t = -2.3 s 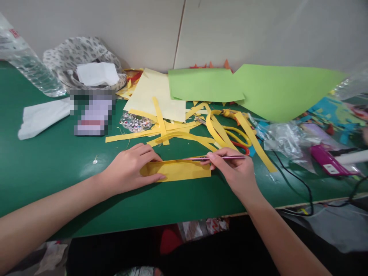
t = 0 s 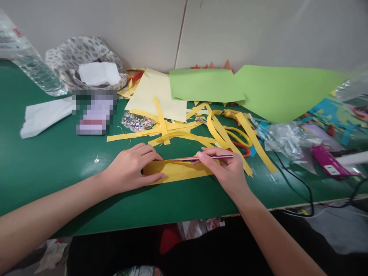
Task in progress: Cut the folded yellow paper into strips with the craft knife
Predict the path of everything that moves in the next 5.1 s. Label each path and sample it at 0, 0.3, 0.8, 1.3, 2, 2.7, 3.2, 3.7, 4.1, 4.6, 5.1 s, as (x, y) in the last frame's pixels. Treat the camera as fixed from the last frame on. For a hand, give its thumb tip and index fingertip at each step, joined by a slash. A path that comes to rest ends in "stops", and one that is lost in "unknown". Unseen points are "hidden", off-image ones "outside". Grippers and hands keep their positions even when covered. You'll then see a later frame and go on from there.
pink craft knife: (205, 158) (202, 158) (201, 158) (215, 159) (235, 160) (204, 155) (227, 156) (194, 157) (213, 156) (201, 158) (200, 158)
left hand: (165, 174)/(161, 162) (165, 174)/(161, 162) (156, 160)/(160, 163) stops
right hand: (197, 154)/(195, 161) (194, 154)/(194, 161) (196, 155)/(196, 164) (210, 155)/(209, 160) (228, 154)/(226, 158) (197, 152)/(195, 159) (220, 152)/(221, 161) (186, 153)/(187, 160) (207, 152)/(206, 158) (195, 156)/(195, 162) (194, 156)/(193, 161)

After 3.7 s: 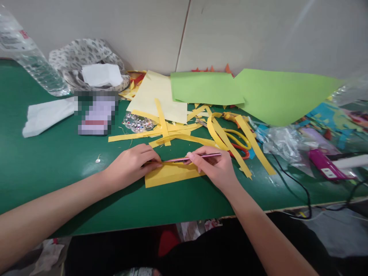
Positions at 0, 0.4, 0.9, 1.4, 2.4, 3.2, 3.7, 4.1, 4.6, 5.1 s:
pink craft knife: (194, 158) (213, 157) (202, 160) (200, 160) (200, 156) (213, 157) (209, 155) (213, 156) (203, 157) (213, 158)
folded yellow paper: (181, 172) (181, 171) (182, 172) (182, 172) (190, 171) stops
right hand: (187, 154)/(187, 161) (207, 154)/(206, 160) (195, 157)/(195, 163) (194, 157)/(193, 163) (193, 153)/(192, 159) (207, 153)/(205, 158) (203, 152)/(202, 157) (207, 152)/(205, 156) (196, 154)/(194, 159) (206, 154)/(205, 159)

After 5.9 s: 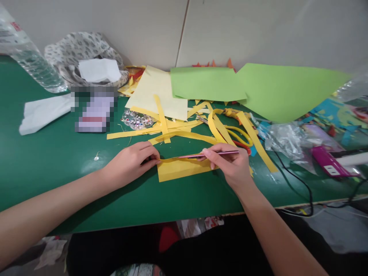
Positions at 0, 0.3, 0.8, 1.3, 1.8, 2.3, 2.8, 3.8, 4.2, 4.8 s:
pink craft knife: (210, 154) (196, 157) (196, 157) (194, 157) (204, 155) (194, 157) (195, 158) (195, 160) stops
right hand: (204, 150)/(202, 156) (191, 154)/(190, 160) (191, 154)/(191, 160) (189, 155)/(189, 160) (198, 152)/(197, 157) (189, 154)/(189, 160) (190, 156)/(190, 162) (190, 159)/(189, 162) (188, 161)/(187, 162) (192, 161)/(190, 163)

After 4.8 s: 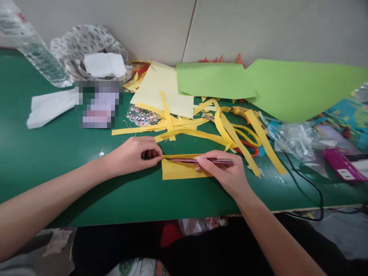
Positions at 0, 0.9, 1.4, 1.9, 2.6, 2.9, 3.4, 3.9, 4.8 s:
pink craft knife: (201, 161) (198, 163) (198, 164) (197, 166) (197, 165) (198, 164) (196, 165) (195, 167) (201, 178)
folded yellow paper: (193, 169) (191, 169) (199, 167) (198, 166) (200, 167) stops
right hand: (198, 160)/(197, 162) (194, 161)/(194, 165) (177, 161)/(181, 165) (177, 160)/(181, 168) (177, 161)/(182, 167) (177, 160)/(182, 167) (178, 161)/(183, 169) (178, 162)/(181, 169) (183, 166)/(183, 173)

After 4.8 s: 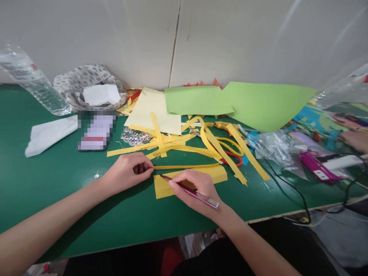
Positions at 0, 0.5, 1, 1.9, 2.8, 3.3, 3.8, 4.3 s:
pink craft knife: (189, 191) (231, 172) (234, 171) (238, 171) (233, 168) (233, 164) (207, 177) (203, 170)
folded yellow paper: (190, 182) (190, 182) (190, 182) (190, 182) (168, 155) (170, 162) (171, 174) (168, 181)
narrow yellow paper strip: (187, 166) (186, 167) (186, 167) (162, 125) (149, 125) stops
left hand: (150, 168)/(151, 170) (148, 170)/(150, 173) (148, 172)/(149, 173) (141, 146)/(137, 149) (150, 155)/(150, 153) (154, 170)/(151, 161) (157, 174)/(152, 173) (160, 187)/(157, 175)
right hand: (173, 181)/(174, 187) (209, 167)/(215, 171) (215, 169)/(219, 171) (219, 167)/(223, 170) (243, 156)/(213, 146) (255, 143)/(211, 148) (180, 169)/(180, 175) (177, 176)/(182, 177)

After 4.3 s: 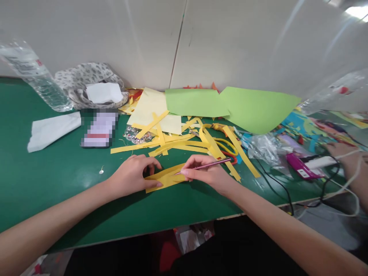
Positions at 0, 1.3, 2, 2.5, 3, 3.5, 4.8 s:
pink craft knife: (204, 166) (205, 165) (195, 167) (187, 167) stops
folded yellow paper: (171, 176) (180, 166) (177, 169) (175, 166) stops
left hand: (162, 183)/(159, 171) (158, 170)/(156, 173) (153, 173)/(152, 175) stops
right hand: (181, 171)/(184, 173) (185, 164)/(191, 167) (175, 167)/(180, 170) (171, 168)/(175, 172) stops

